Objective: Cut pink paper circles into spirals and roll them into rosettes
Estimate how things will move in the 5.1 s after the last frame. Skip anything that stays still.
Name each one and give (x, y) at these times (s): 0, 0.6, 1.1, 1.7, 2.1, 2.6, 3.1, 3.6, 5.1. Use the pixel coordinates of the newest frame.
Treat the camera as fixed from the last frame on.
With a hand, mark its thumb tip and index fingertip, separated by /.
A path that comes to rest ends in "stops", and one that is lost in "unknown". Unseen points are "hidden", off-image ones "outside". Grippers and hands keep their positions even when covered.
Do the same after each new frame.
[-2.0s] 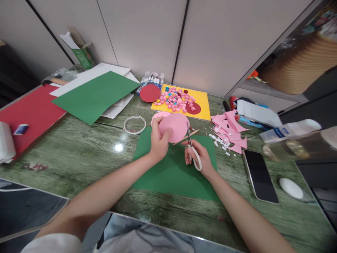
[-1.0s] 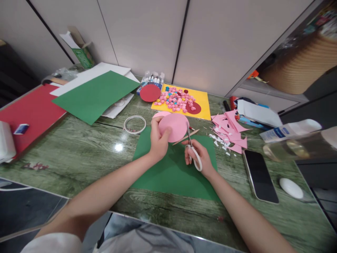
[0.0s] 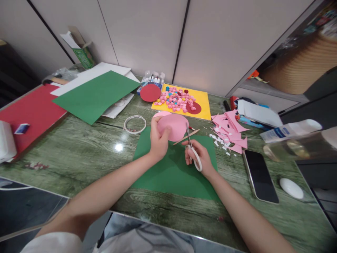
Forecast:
pink paper circle: (173, 127) (172, 125) (172, 125) (172, 126) (171, 124) (176, 120) (183, 130) (185, 138) (183, 136)
white-handled scissors: (192, 149) (191, 149) (191, 149) (191, 149) (191, 149) (194, 149) (204, 161) (202, 166) (199, 166)
left hand: (169, 126)/(165, 120) (171, 125)/(163, 119) (171, 126)/(164, 119) (171, 126)/(163, 119) (169, 124)/(162, 118) (179, 129)/(170, 121) (183, 139)/(177, 127) (185, 147)/(178, 137) (186, 147)/(177, 134)
right hand: (187, 150)/(184, 146) (187, 149)/(184, 146) (188, 150)/(184, 146) (188, 150)/(184, 146) (186, 150)/(183, 146) (189, 149)/(186, 145) (202, 161)/(194, 151) (203, 168)/(195, 159) (195, 168)/(193, 159)

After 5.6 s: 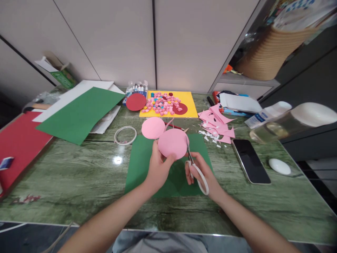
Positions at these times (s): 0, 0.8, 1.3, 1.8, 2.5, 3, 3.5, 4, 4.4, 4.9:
left hand: (174, 153)/(167, 140) (171, 150)/(164, 138) (171, 150)/(165, 139) (172, 153)/(166, 139) (170, 150)/(165, 138) (169, 150)/(165, 140) (169, 152)/(165, 140) (168, 150)/(164, 139) (166, 148)/(163, 141) (168, 151)/(165, 141)
right hand: (190, 166)/(186, 158) (188, 166)/(185, 158) (186, 167)/(184, 159) (188, 166)/(184, 159) (186, 166)/(184, 159) stops

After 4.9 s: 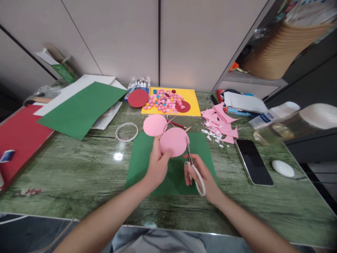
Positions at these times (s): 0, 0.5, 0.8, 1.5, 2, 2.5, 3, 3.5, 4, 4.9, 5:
left hand: (171, 149)/(168, 139) (169, 147)/(167, 137) (168, 145)/(166, 136) (168, 150)/(167, 137) (164, 146)/(164, 138) (172, 149)/(165, 135) (171, 150)/(166, 137) (169, 146)/(165, 136) (170, 150)/(168, 142) (166, 145)/(164, 138) (167, 145)/(164, 138)

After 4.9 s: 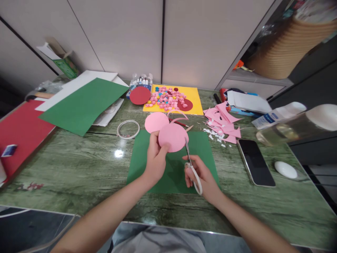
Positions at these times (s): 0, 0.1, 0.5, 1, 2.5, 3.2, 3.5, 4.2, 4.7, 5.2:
pink paper circle: (173, 138) (173, 138) (175, 141) (175, 141) (174, 141) (176, 143) (176, 143) (174, 140) (176, 144) (174, 140)
left hand: (168, 143)/(166, 136) (169, 143)/(167, 136) (172, 147)/(170, 135) (172, 148)/(169, 136) (169, 147)/(169, 138) (174, 150)/(172, 137) (174, 150)/(171, 138) (173, 145)/(169, 136) (174, 149)/(172, 138) (170, 145)/(168, 136)

